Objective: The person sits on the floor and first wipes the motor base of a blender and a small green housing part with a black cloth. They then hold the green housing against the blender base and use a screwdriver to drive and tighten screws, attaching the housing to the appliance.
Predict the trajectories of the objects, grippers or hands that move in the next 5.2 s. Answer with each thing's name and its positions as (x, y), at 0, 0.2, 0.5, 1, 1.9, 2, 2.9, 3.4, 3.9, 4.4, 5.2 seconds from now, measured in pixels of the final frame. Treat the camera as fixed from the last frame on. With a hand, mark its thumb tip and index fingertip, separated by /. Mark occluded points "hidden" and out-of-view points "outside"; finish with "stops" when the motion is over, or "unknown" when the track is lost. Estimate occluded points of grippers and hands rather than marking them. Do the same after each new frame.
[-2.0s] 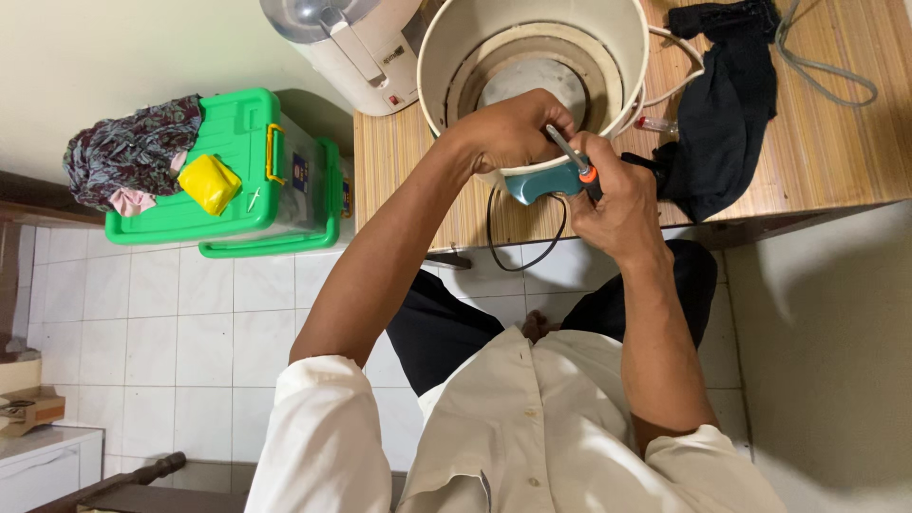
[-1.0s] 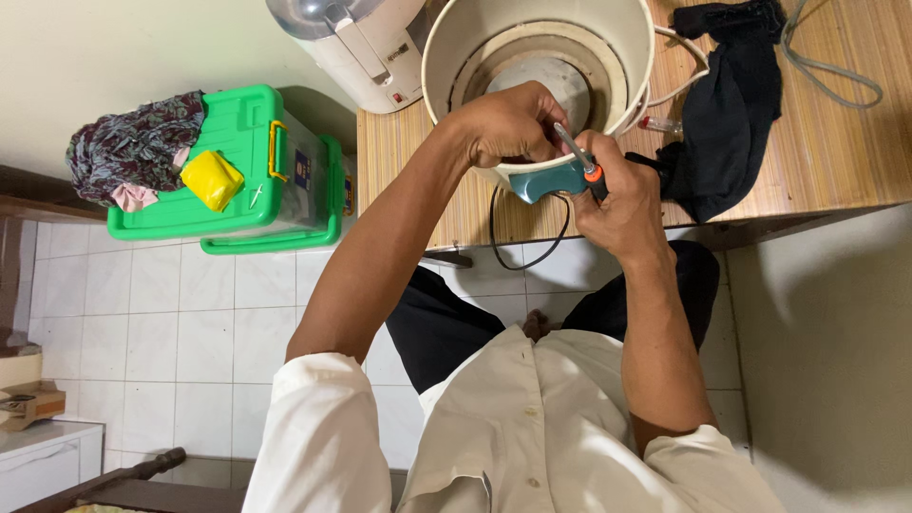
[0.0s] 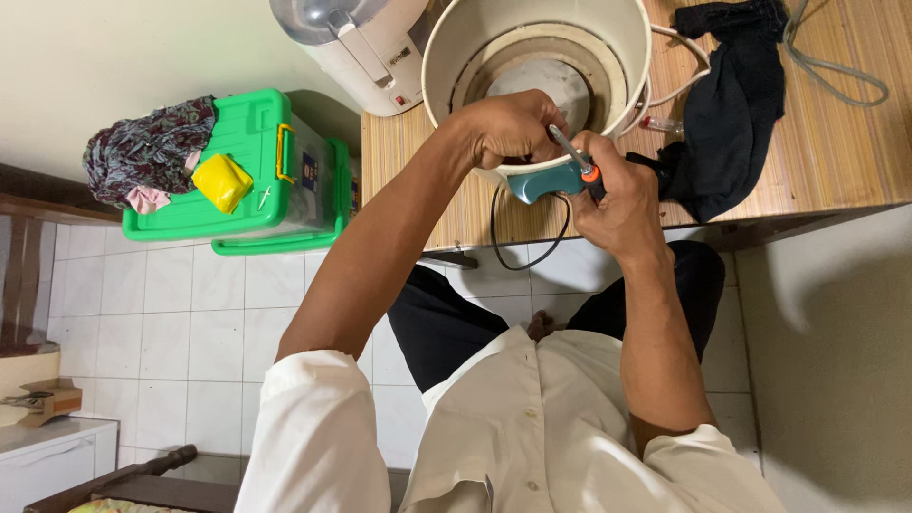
left hand: (543, 165)/(561, 155) (550, 170)/(569, 152) (547, 170)/(567, 154) (553, 170)/(574, 140) (544, 166)/(566, 154) (549, 166)/(568, 152) (548, 169)/(570, 143) (546, 167)/(574, 137) (550, 168)/(578, 131) (550, 166)/(578, 129) (552, 168)/(582, 124)

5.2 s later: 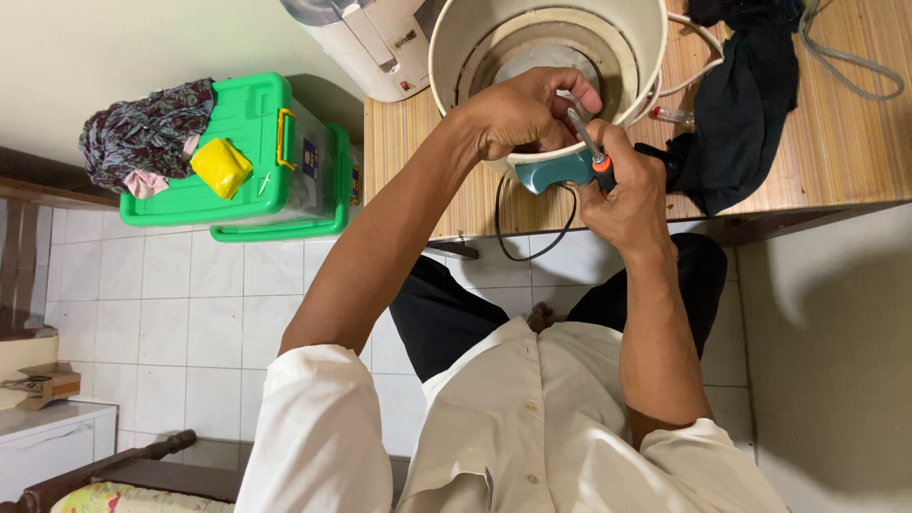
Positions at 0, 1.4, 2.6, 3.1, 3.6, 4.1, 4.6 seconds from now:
cream round appliance body: (547, 58) (546, 67) (549, 81) (546, 84) (543, 88) (540, 92) (551, 77)
teal green housing part: (553, 171) (574, 159) (559, 39) (565, 77) (571, 119) (578, 166) (573, 163)
black and orange screwdriver: (601, 162) (603, 145) (621, 144) (612, 130) (636, 173) (609, 245) (624, 236)
left hand: (560, 157)/(592, 112) (541, 182)/(582, 115) (551, 42)/(546, 33) unknown
right hand: (569, 170)/(588, 129) (588, 159)/(590, 112) (611, 182)/(623, 121) (600, 168)/(612, 106) (641, 208)/(643, 151) (618, 267)/(613, 253) (623, 252)/(637, 243)

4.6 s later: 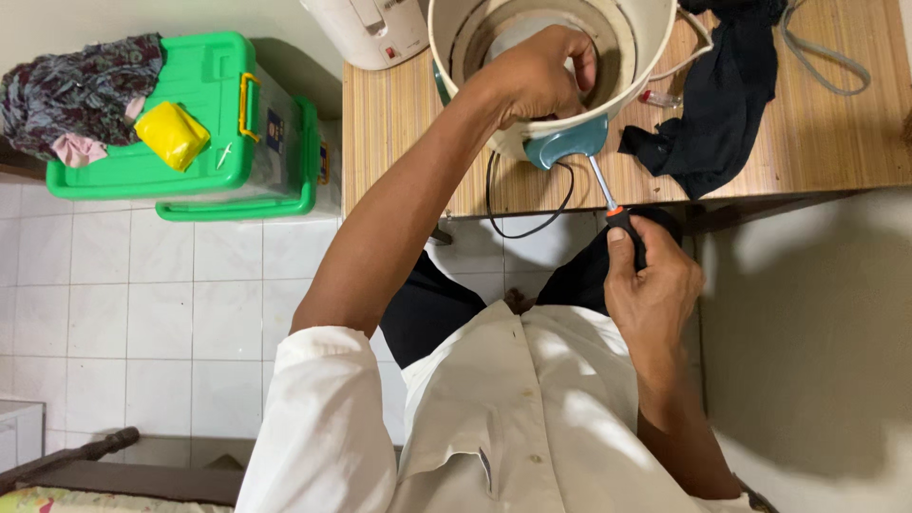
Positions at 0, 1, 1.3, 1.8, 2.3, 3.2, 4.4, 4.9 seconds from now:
teal green housing part: (567, 141) (588, 147) (587, 149) (573, 149) (572, 149) (573, 145) (564, 142) (564, 144)
black and orange screwdriver: (616, 214) (605, 223) (608, 221) (611, 220) (603, 223) (599, 224) (603, 216) (598, 222)
left hand: (578, 123)/(582, 86) (554, 192)/(612, 125) (551, 172)/(610, 137) (555, 174)/(607, 138) (553, 179)/(606, 137) (545, 175)/(606, 139) (571, 127)/(585, 120) (571, 133)/(584, 124)
right hand: (614, 230)/(627, 221) (597, 242)/(614, 238) (599, 241)/(615, 238) (605, 236)/(626, 231) (593, 244)/(613, 235) (612, 228)/(589, 232) (596, 229)/(601, 220) (594, 236)/(597, 224)

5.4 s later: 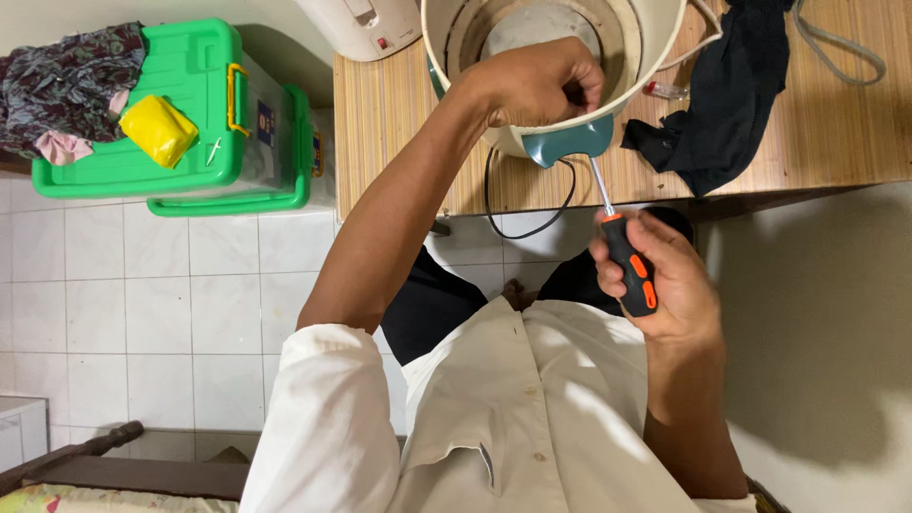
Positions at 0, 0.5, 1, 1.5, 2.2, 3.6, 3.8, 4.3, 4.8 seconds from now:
black and orange screwdriver: (611, 219) (605, 223) (609, 219) (610, 220) (612, 221) (607, 221) (607, 219) (571, 246) (583, 247)
left hand: (571, 127)/(583, 122) (572, 132)/(586, 126) (570, 131)/(585, 126) (570, 129)/(586, 125) (569, 130)/(583, 125) (568, 130)/(581, 125) (573, 112)/(582, 106) (528, 174)/(542, 97) (528, 143)/(535, 113)
right hand: (624, 229)/(602, 226) (616, 232)/(601, 224) (610, 237)/(620, 217) (611, 239)/(618, 221) (617, 235)/(618, 225) (625, 232)/(611, 224) (619, 232)/(610, 223) (579, 255)/(576, 244) (589, 256)/(586, 248)

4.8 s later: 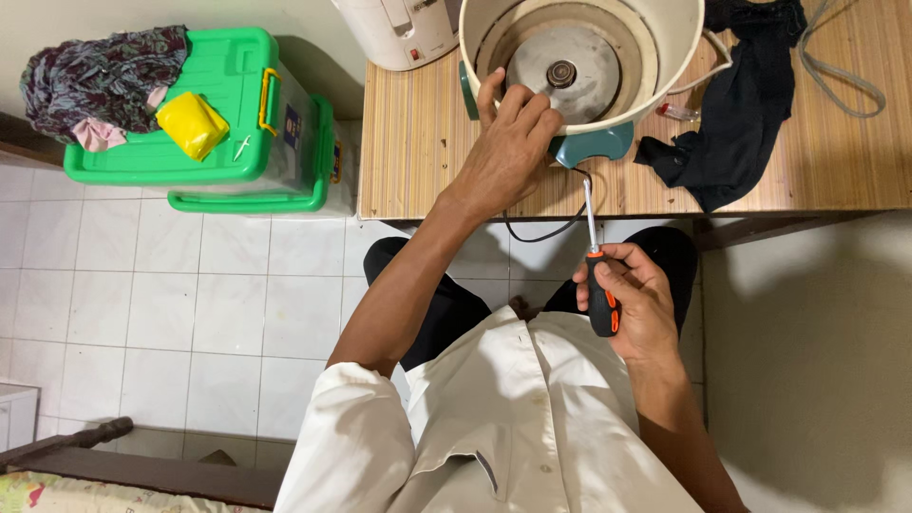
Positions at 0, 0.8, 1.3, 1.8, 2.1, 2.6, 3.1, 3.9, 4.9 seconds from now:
cream round appliance body: (580, 61) (580, 74) (580, 74) (580, 74) (580, 74) (580, 74) (580, 74) (580, 74) (592, 77)
teal green housing part: (594, 144) (595, 144) (595, 144) (595, 144) (595, 144) (595, 144) (595, 144) (595, 144) (617, 93)
black and orange screwdriver: (596, 256) (577, 247) (522, 231) (524, 239) (531, 237) (528, 222) (552, 225) (574, 229) (650, 181)
small dark screw: (443, 141) (443, 141) (443, 141) hidden hidden hidden (522, 223) hidden hidden
left hand: (548, 154)/(557, 125) (434, 135)/(423, 119) (442, 168)/(441, 159) (437, 147)/(439, 139) (434, 154)/(439, 139) (500, 209)/(500, 211) (510, 222)/(512, 224) (545, 231)/(537, 227) (560, 34)/(558, 25)
right hand: (600, 265)/(598, 258) (579, 261)/(575, 248) (518, 243)/(521, 232) (519, 249)/(522, 240) (516, 252)/(524, 240) (505, 224)/(515, 210) (530, 234)/(537, 229) (548, 241)/(550, 243) (599, 176)/(603, 179)

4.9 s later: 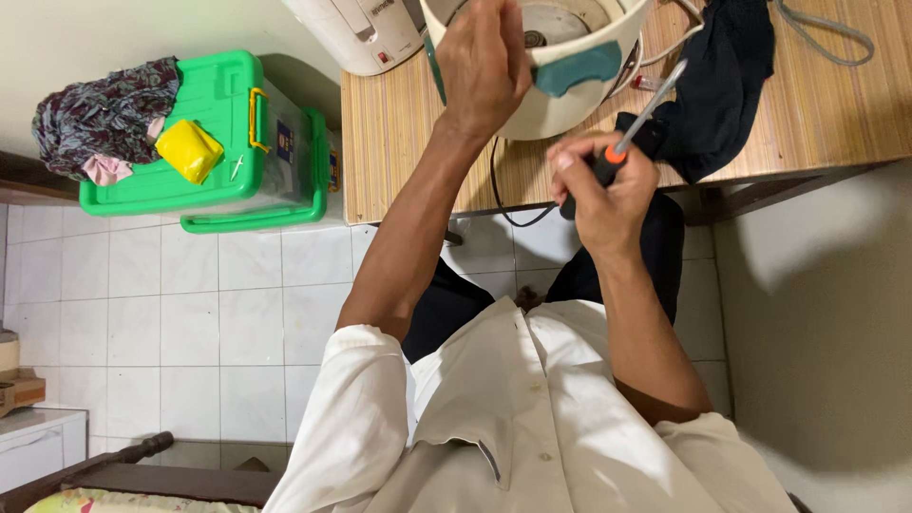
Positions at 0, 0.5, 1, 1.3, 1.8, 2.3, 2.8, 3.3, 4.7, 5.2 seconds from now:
cream round appliance body: (546, 54) (534, 60) (522, 66) (518, 68) (530, 71) (529, 61) (517, 70) stops
teal green housing part: (577, 68) (573, 41) (568, 12) (578, 14) (586, 25) (566, 107) (545, 176) (543, 172) stops
black and orange screwdriver: (617, 154) (636, 69) (627, 39) (621, 39) (639, 48) (600, 128) (579, 190) (577, 188) stops
right hand: (565, 155)/(570, 157) (585, 61)/(583, 63) (572, 34)/(571, 40) (569, 31)/(568, 41) (573, 46)/(606, 48) (541, 115)/(579, 109) (540, 177)/(587, 119) (538, 174)/(574, 125) (524, 172)/(572, 124) (523, 169)/(571, 124)

